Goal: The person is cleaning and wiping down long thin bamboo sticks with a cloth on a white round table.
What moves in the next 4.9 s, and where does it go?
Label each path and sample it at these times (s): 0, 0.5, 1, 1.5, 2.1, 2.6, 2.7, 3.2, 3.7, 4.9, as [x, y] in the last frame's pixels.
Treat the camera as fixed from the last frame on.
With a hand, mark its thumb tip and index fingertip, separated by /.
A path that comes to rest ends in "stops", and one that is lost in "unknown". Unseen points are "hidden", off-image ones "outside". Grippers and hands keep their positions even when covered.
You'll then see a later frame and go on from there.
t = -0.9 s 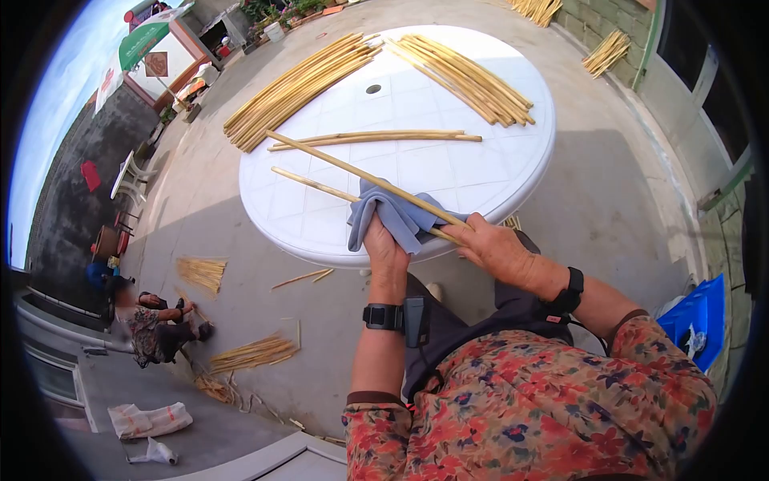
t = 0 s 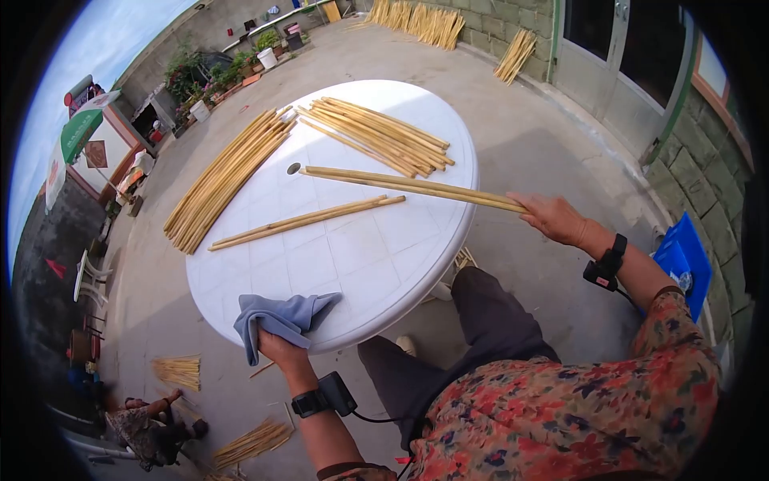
blue-gray cloth: [281, 319] [294, 317] [290, 317] [296, 316] [290, 314] [314, 289] [330, 277] [359, 252] [333, 260] [329, 268]
pair of thin bamboo sticks: [416, 186] [366, 117] hidden hidden hidden hidden hidden hidden hidden hidden
pair of thin bamboo sticks: [308, 220] [308, 220] [308, 220] [308, 220] [297, 232] [291, 244] [293, 232] [303, 229] [291, 255] [432, 274]
left hand: [247, 311]/[257, 303] [286, 315]/[290, 311] [293, 316]/[295, 310] [288, 311]/[292, 307] [283, 309]/[288, 304] [285, 287]/[295, 272] [310, 273]/[321, 258] [333, 244]/[337, 236] [313, 248]/[324, 242] [307, 256]/[315, 247]
right hand: [528, 232]/[513, 209] [408, 136]/[409, 127] [390, 136]/[387, 136] [356, 184]/[347, 177] [372, 223]/[363, 217] [372, 254]/[370, 248] [372, 256]/[368, 251] [369, 265]/[371, 255] [367, 275]/[367, 266] [537, 293]/[529, 283]

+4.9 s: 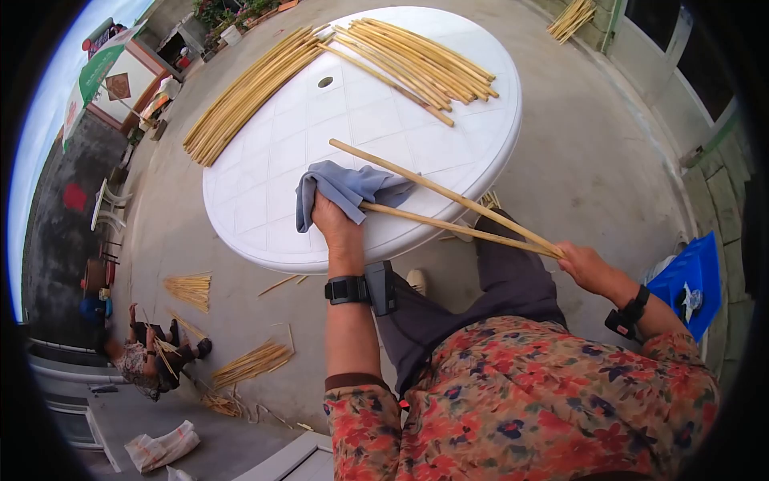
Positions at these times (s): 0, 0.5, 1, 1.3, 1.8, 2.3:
blue-gray cloth: [344, 190] [329, 202] [346, 204] [343, 209] [343, 209] [337, 213]
pair of thin bamboo sticks: [454, 213] [509, 207] [325, 177] [311, 209] [336, 234] [435, 273]
left hand: [321, 174]/[331, 165] [295, 202]/[310, 185] [307, 209]/[326, 191] [313, 206]/[328, 195] [319, 205]/[324, 198] [311, 204]/[319, 196]
right hand: [560, 261]/[554, 247] [601, 267]/[600, 264] [454, 209]/[448, 232] [371, 228]/[372, 257] [443, 249]/[449, 266] [555, 276]/[553, 287]

